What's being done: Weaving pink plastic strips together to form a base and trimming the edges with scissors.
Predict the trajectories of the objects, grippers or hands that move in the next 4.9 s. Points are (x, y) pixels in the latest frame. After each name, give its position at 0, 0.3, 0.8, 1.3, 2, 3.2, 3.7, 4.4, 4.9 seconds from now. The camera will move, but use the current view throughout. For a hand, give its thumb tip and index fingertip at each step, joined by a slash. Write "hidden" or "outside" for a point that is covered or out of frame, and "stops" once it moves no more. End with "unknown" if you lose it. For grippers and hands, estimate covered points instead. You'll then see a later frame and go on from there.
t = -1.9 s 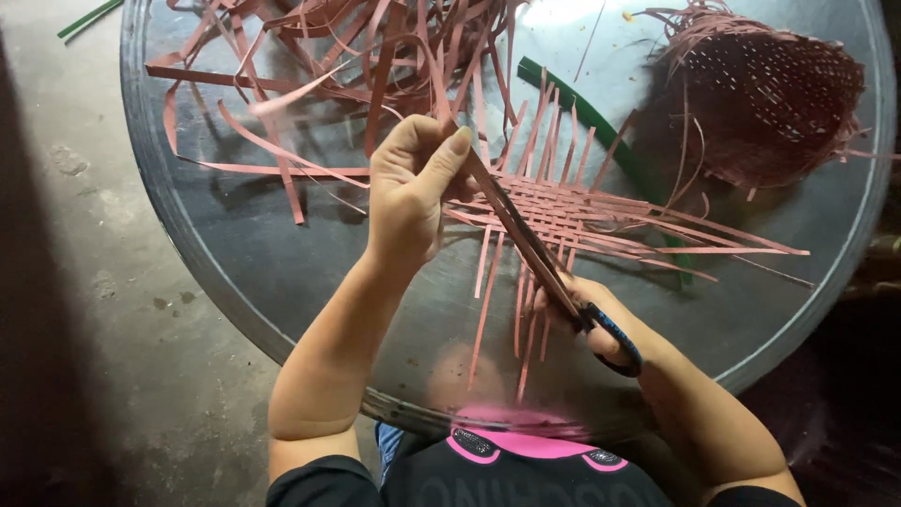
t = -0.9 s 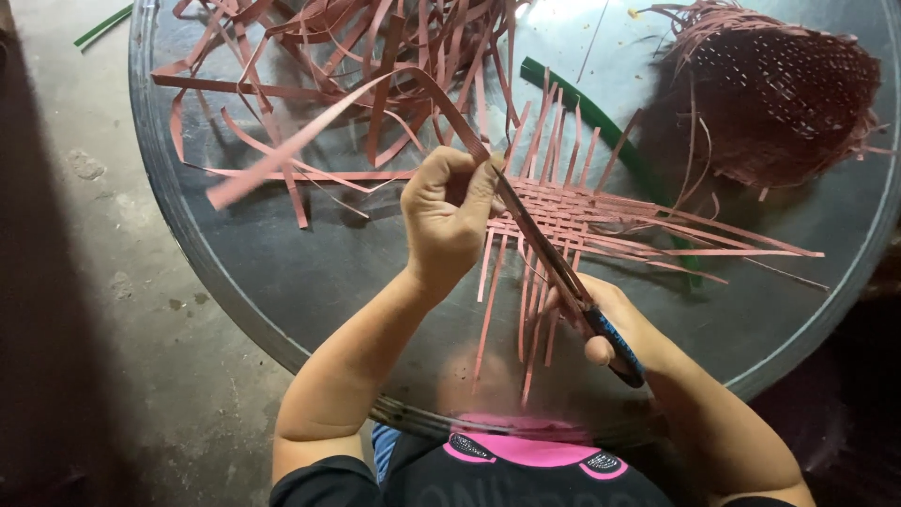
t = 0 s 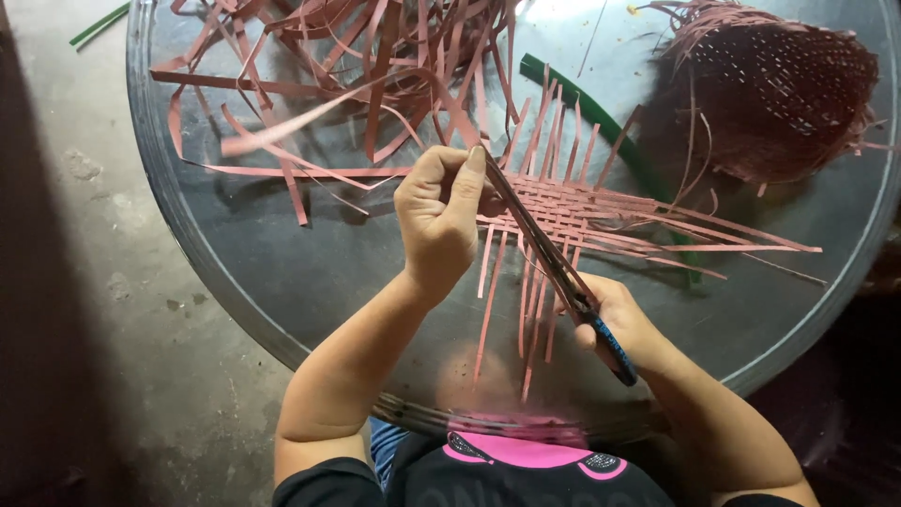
long pink plastic strip: (453, 113) (456, 122) (471, 125) (441, 129) (444, 124) (448, 125) (471, 135) (463, 132) (462, 112)
left hand: (479, 150)/(491, 175) (481, 150)/(489, 175) (475, 139)/(489, 134) (453, 126)/(441, 136) (458, 121)/(446, 132) (459, 123)/(447, 132) (482, 136)/(473, 149) (468, 127)/(468, 147) (443, 92)/(452, 98)
right hand: (580, 340)/(565, 316) (572, 332)/(561, 312) (582, 338)/(568, 318) (567, 328)/(577, 318) (558, 323)/(567, 311) (558, 325)/(564, 310) (572, 341)/(545, 309) (546, 316)/(551, 314) (554, 323)/(554, 315)

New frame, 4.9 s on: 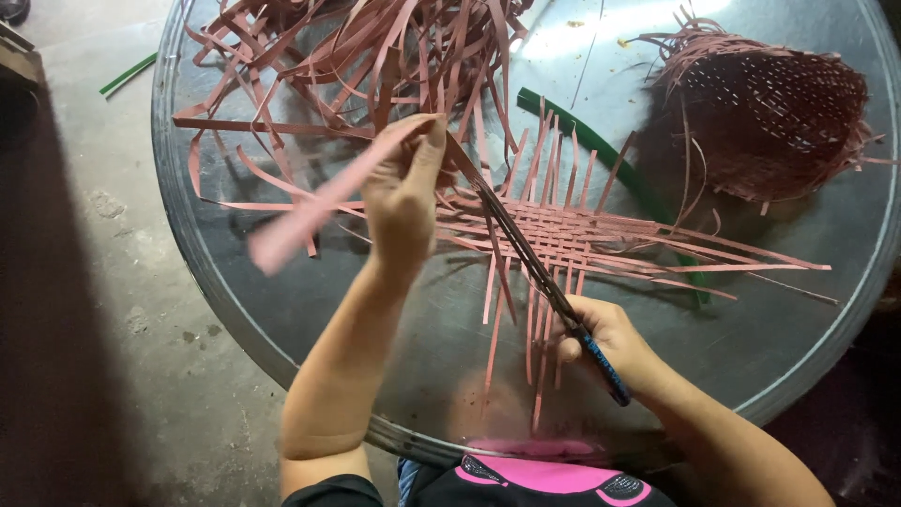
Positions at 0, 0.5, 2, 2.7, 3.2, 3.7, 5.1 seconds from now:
scissors with black and blue handles: (560, 307) (572, 304) (571, 304) (584, 301) stops
long pink plastic strip: (453, 149) (487, 155) (476, 168) (478, 161) (485, 168) (489, 175) (482, 169)
left hand: (434, 131)/(443, 136) (494, 151)/(488, 156) (482, 147)/(472, 166) (473, 150)/(462, 139) (489, 158)/(480, 167) (490, 161)/(486, 178) (480, 154)/(476, 165)
right hand: (554, 349)/(556, 341) (584, 353)/(556, 329) (570, 347)/(562, 334) (584, 343)/(579, 327) (595, 363)/(574, 332) (590, 355)/(579, 334) (584, 356)/(577, 331)

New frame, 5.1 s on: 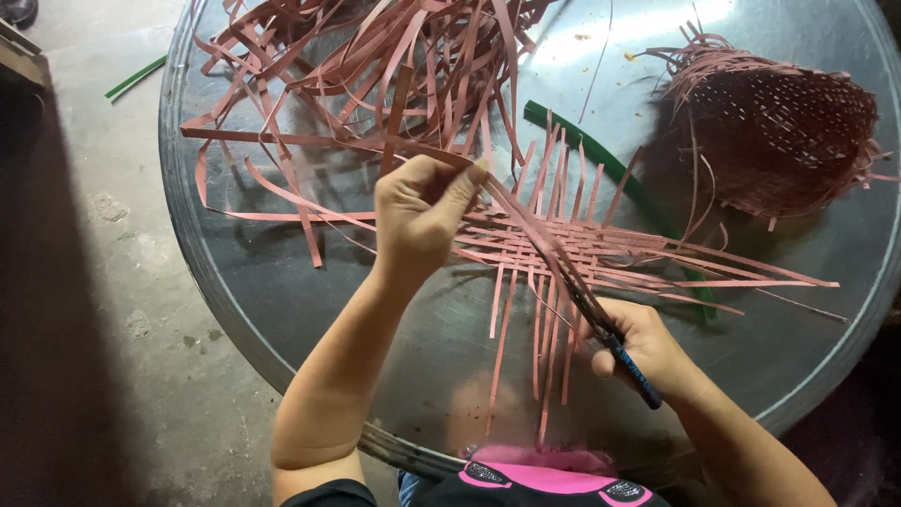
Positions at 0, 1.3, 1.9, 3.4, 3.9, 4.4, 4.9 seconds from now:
long pink plastic strip: (490, 183) (496, 185) (519, 201) (522, 208) (523, 196) (521, 204) (524, 205)
left hand: (488, 169)/(483, 179) (485, 176)/(491, 178) (515, 191)/(522, 198) (510, 189)/(506, 197) (507, 161)/(508, 180) stops
right hand: (590, 371)/(582, 344) (645, 383)/(586, 342) (638, 381)/(591, 341) (621, 378)/(580, 340) (618, 385)/(590, 335) (601, 370)/(599, 339) (604, 369)/(602, 335)

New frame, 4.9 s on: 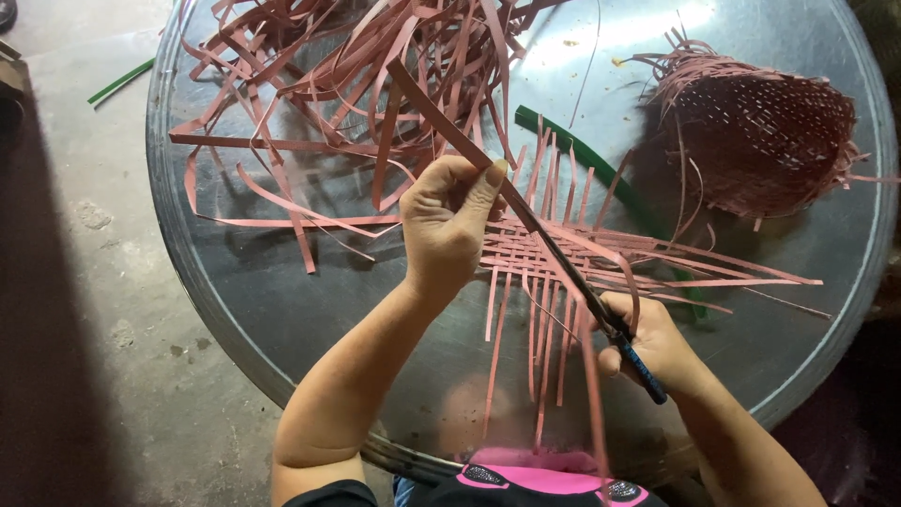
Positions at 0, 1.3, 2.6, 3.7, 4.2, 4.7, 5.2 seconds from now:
long pink plastic strip: (520, 207) (537, 219) (557, 234) (564, 227) (564, 236) (563, 244) (562, 244)
left hand: (502, 165)/(501, 180) (519, 178)/(522, 193) (536, 192)/(533, 189) (506, 168)/(502, 162) (521, 183)/(514, 182) stops
right hand: (601, 369)/(597, 335) (595, 366)/(607, 327) (610, 375)/(609, 321) (594, 361)/(628, 333) (597, 367)/(623, 329) (610, 374)/(628, 333) (593, 366)/(629, 335)

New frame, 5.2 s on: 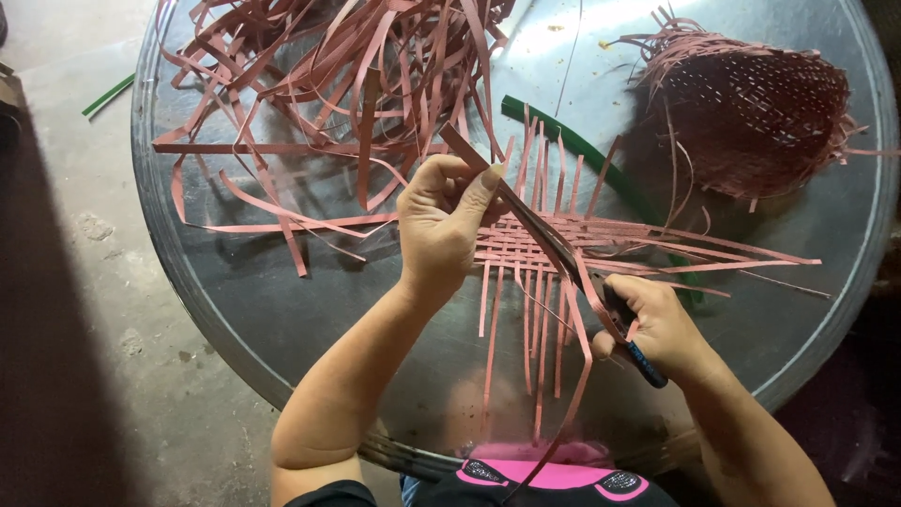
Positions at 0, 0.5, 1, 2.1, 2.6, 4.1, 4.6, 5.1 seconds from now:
scissors with black and blue handles: (594, 299) (588, 295) (597, 295) (610, 287) (606, 291) (608, 295) (591, 306) (586, 312)
long pink plastic strip: (541, 234) (537, 232) (544, 237) (549, 269) (532, 242) (571, 278) (563, 299) (558, 303)
left hand: (498, 168)/(491, 172) (494, 168)/(484, 167) (482, 162)/(476, 151) (537, 214)/(519, 156) (493, 169)/(511, 162) (572, 249)/(541, 161) (513, 195)/(523, 160) (492, 179)/(493, 179)
right hand: (584, 355)/(621, 322) (578, 340)/(615, 320) (601, 356)/(608, 314) (630, 359)/(594, 298) (631, 362)/(592, 311) (638, 358)/(586, 306) (630, 363)/(575, 328) (629, 372)/(572, 331)

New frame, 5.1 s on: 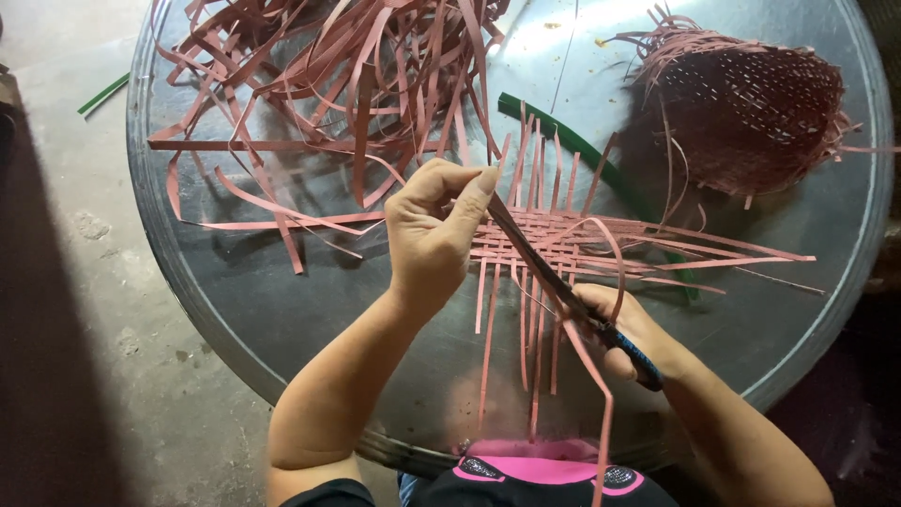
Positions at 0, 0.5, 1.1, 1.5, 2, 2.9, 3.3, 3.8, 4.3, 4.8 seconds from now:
scissors with black and blue handles: (583, 310) (584, 306) (582, 304) (579, 302) (577, 300) (581, 300) (585, 299) (588, 294) (592, 289) (591, 287)
long pink plastic strip: (555, 300) (563, 296) (563, 300) (564, 306) (566, 307) (578, 309) (586, 310) (589, 304) (575, 298) (578, 297)
left hand: (488, 176)/(490, 177) (497, 177)/(499, 182) (493, 173)/(497, 179) (488, 172)/(493, 177) (484, 171)/(489, 175) (497, 176)/(492, 178) (491, 174)/(489, 178) (497, 167)/(495, 168) (512, 191)/(504, 154) (516, 194)/(508, 156)
right hand: (625, 369)/(568, 328) (619, 375)/(572, 320) (595, 366)/(571, 323) (587, 355)/(575, 320) (578, 351)/(577, 319) (580, 347)/(582, 317) (587, 344)/(598, 319) (575, 330)/(594, 311) (592, 336)/(586, 309) (586, 335)/(581, 305)

